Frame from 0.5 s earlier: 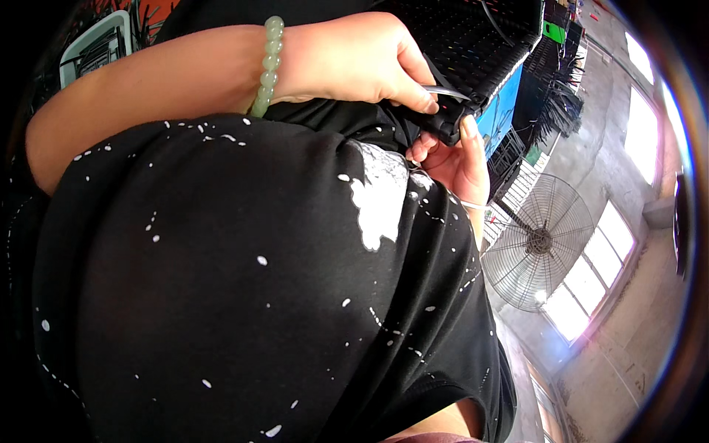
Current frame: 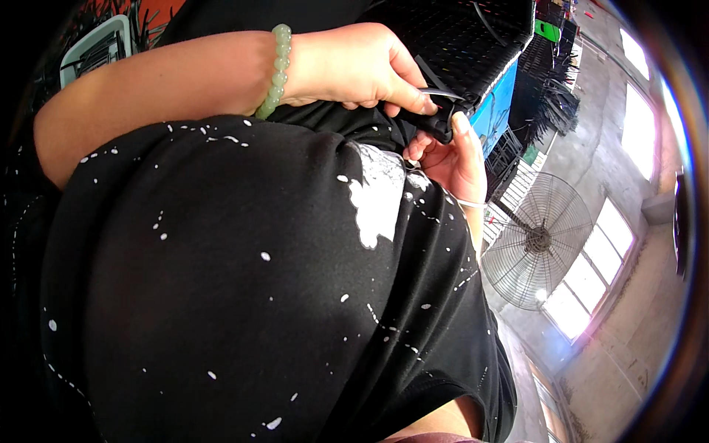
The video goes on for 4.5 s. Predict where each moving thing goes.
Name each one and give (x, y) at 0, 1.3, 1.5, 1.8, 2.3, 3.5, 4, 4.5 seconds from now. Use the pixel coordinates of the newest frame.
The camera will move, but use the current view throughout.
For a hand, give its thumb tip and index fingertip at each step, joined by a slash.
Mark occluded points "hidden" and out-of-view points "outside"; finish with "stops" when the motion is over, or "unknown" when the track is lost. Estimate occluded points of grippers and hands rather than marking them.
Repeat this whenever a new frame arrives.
curved metal weaving tool: (430, 91) (419, 78) (418, 78) (419, 77) (419, 77) (415, 77) (433, 90) (437, 90)
left hand: (432, 114)/(423, 112) (410, 94)/(400, 92) (409, 93)/(399, 94) (412, 93)/(400, 92) (411, 93)/(400, 90) (407, 94)/(395, 92) (426, 102)/(412, 102) (427, 103)/(410, 106)
right hand: (462, 120)/(431, 110) (453, 126)/(462, 126) (452, 130)/(461, 113) (452, 137)/(462, 108) (453, 136)/(465, 107) (455, 125)/(462, 136) (464, 130)/(472, 149) (453, 140)/(466, 151)

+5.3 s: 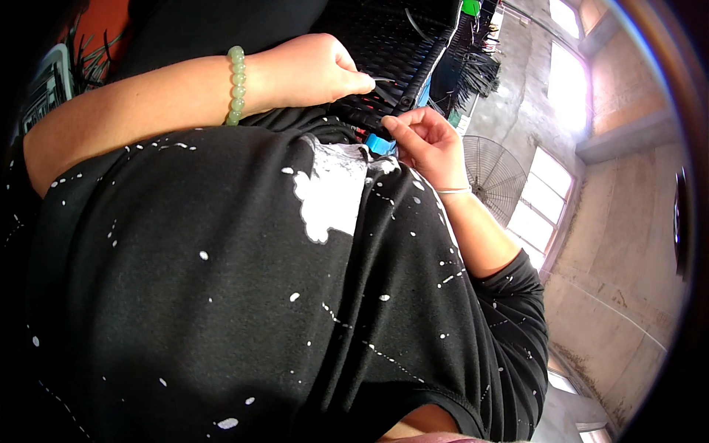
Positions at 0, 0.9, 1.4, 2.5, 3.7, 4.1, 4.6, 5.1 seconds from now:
black woven wicker panel: (394, 44) (396, 44) (396, 45) (401, 51) (404, 68) (410, 63) stops
curved metal weaving tool: (377, 80) (380, 80) (379, 79) (382, 81) (391, 76) (368, 50) (572, 42) (452, 123)
left hand: (369, 87)/(349, 96) (371, 87)/(349, 95) (369, 87)/(351, 95) (374, 88)/(356, 101) (386, 77)/(370, 93) (374, 47)/(369, 65) (606, 51)/(564, 37) (486, 134)/(498, 113)
right hand: (388, 122)/(401, 128) (395, 115)/(389, 138) (390, 112)/(388, 134) (396, 115)/(388, 142) (412, 118)/(401, 158) (412, 119)/(390, 152) (424, 159)/(408, 158) (435, 135)/(425, 129)

